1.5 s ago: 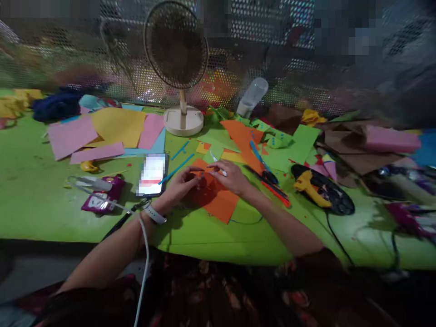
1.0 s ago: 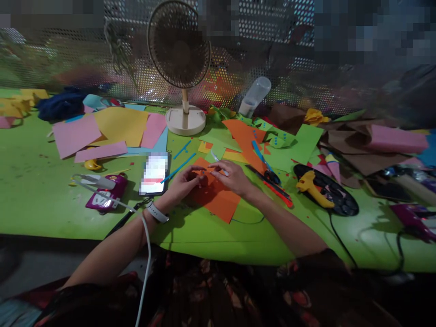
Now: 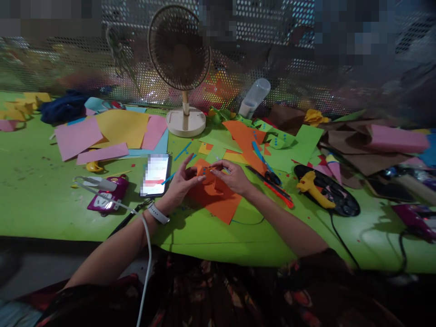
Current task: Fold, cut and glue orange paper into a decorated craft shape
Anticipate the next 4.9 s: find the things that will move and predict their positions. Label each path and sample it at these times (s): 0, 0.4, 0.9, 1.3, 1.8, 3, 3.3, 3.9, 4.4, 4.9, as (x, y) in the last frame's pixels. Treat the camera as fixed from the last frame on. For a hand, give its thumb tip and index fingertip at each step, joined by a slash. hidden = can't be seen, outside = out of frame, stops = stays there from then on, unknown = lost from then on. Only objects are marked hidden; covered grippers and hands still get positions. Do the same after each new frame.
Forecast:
metal tweezers: (220, 168) (220, 165) (219, 165) (223, 161) (217, 168) (236, 167) stops
yellow hot glue gun: (311, 186) (311, 186) (311, 186) (311, 186) (311, 186) (311, 186) (310, 186) (311, 183) (290, 169) (231, 182)
left hand: (204, 177)/(197, 156) (200, 169)/(202, 172) (202, 174)/(202, 173) (204, 175)/(200, 182) (204, 175)/(201, 180) (205, 175)/(202, 175) stops
right hand: (212, 171)/(210, 168) (216, 166)/(215, 163) (210, 170)/(213, 175) (215, 164)/(218, 172) (206, 176)/(208, 178) (278, 180)/(275, 176) (314, 196)/(322, 185) (312, 190)/(320, 182) (286, 183)/(280, 174) (224, 193)/(225, 193)

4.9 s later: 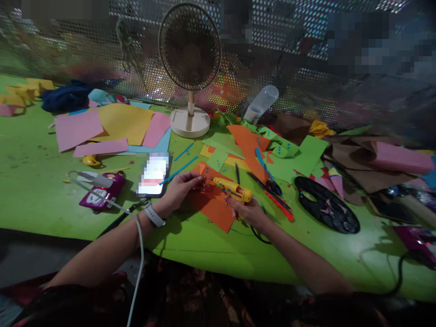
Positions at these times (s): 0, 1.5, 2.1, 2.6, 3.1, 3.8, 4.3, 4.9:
yellow hot glue gun: (232, 189) (232, 188) (232, 189) (231, 189) (231, 189) (267, 195) (318, 206) (319, 208)
right hand: (224, 200)/(225, 199) (224, 199)/(226, 201) (224, 199)/(227, 202) (223, 198)/(224, 199) (224, 198)/(223, 198) (266, 206)/(269, 195) (317, 210)/(322, 205) (238, 174)/(241, 175)

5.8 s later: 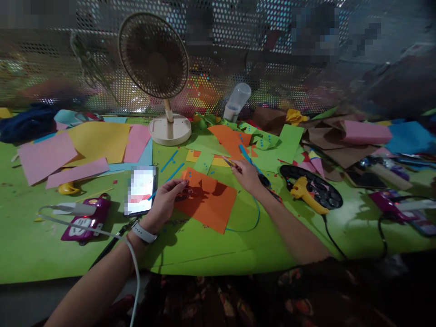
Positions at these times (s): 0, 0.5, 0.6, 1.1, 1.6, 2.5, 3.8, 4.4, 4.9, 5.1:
metal tweezers: (231, 163) (232, 170) (230, 171) (228, 166) (225, 166) (229, 163) (213, 179) stops
left hand: (188, 182)/(186, 183) (188, 182)/(187, 183) (189, 182)/(187, 183) (188, 183)/(187, 183) (190, 183)/(188, 183) (190, 183)/(188, 183) (193, 187)/(191, 186) stops
right hand: (233, 167)/(228, 163) (225, 171)/(224, 170) (222, 172)/(222, 173) (223, 162)/(225, 164) (220, 164)/(222, 166) (227, 158)/(228, 160) (209, 175)/(210, 174) stops

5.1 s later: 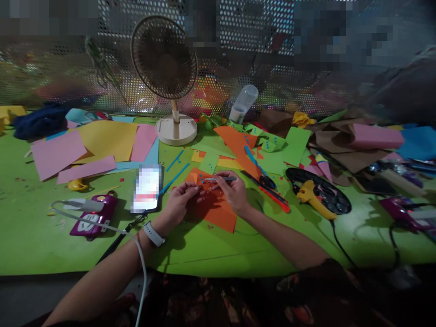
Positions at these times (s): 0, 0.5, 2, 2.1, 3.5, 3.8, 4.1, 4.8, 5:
small orange paper with blue dots: (204, 180) (205, 180) (203, 181) (203, 181) (205, 183) (203, 187) (201, 178) (203, 187) (204, 189)
left hand: (202, 188)/(196, 186) (200, 188)/(196, 184) (201, 188)/(196, 186) (201, 189)/(196, 186) (202, 189)/(198, 192) (194, 183)/(197, 183) (187, 177)/(187, 177) (192, 183)/(195, 179) (203, 192)/(203, 197)
right hand: (216, 176)/(217, 176) (217, 176)/(217, 176) (216, 180)/(216, 178) (216, 180)/(216, 178) (211, 187)/(209, 183) (209, 191)/(206, 187) (217, 180)/(216, 177) (214, 191)/(211, 190) (212, 195)/(208, 193)

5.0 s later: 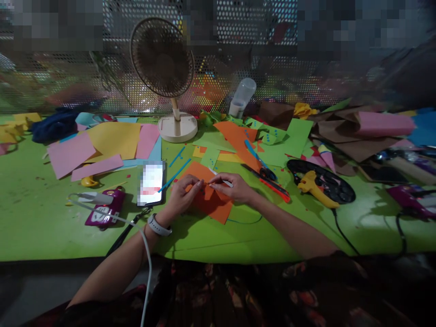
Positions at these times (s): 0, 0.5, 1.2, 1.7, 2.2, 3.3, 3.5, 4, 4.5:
small orange paper with blue dots: (204, 181) (202, 187) (205, 173) (201, 168) (197, 166) (193, 165) (193, 165) (192, 165) (205, 175)
metal tweezers: (221, 178) (223, 177) (230, 168) (234, 170) stops
left hand: (203, 184)/(203, 189) (188, 172)/(197, 173) (196, 176)/(197, 178) (192, 174)/(193, 175) (189, 171)/(190, 173) (185, 171)/(185, 171) (185, 170)/(185, 171) (184, 170)/(185, 171) (193, 177)/(191, 180)
right hand: (212, 187)/(208, 185) (213, 185)/(210, 182) (224, 172)/(222, 169) (261, 161)/(261, 161) (273, 168)/(272, 171) (313, 194)/(319, 184) (296, 185)/(297, 177) (245, 175)/(245, 171) (240, 177)/(237, 173)

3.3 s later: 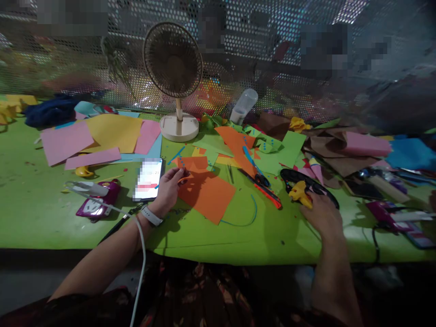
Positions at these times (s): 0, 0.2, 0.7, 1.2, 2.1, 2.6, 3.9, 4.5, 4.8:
small orange paper with blue dots: (192, 164) (192, 164) (192, 164) (204, 175) (193, 171) (191, 169) stops
yellow hot glue gun: (300, 193) (297, 192) (303, 194) (303, 194) (303, 194) (300, 193) (226, 182) stops
left hand: (185, 169)/(184, 170) (184, 169)/(184, 170) (184, 168)/(184, 170) (192, 176)/(189, 179) (198, 178)/(197, 177) (196, 175)/(195, 175) (198, 178)/(199, 175) stops
right hand: (302, 203)/(307, 193) (287, 192)/(288, 185) (241, 179)/(241, 175) (236, 180)/(234, 176) (290, 180)/(287, 176) (296, 199)/(304, 193) (216, 189)/(222, 191) (215, 191)/(223, 193) (215, 192)/(224, 194)

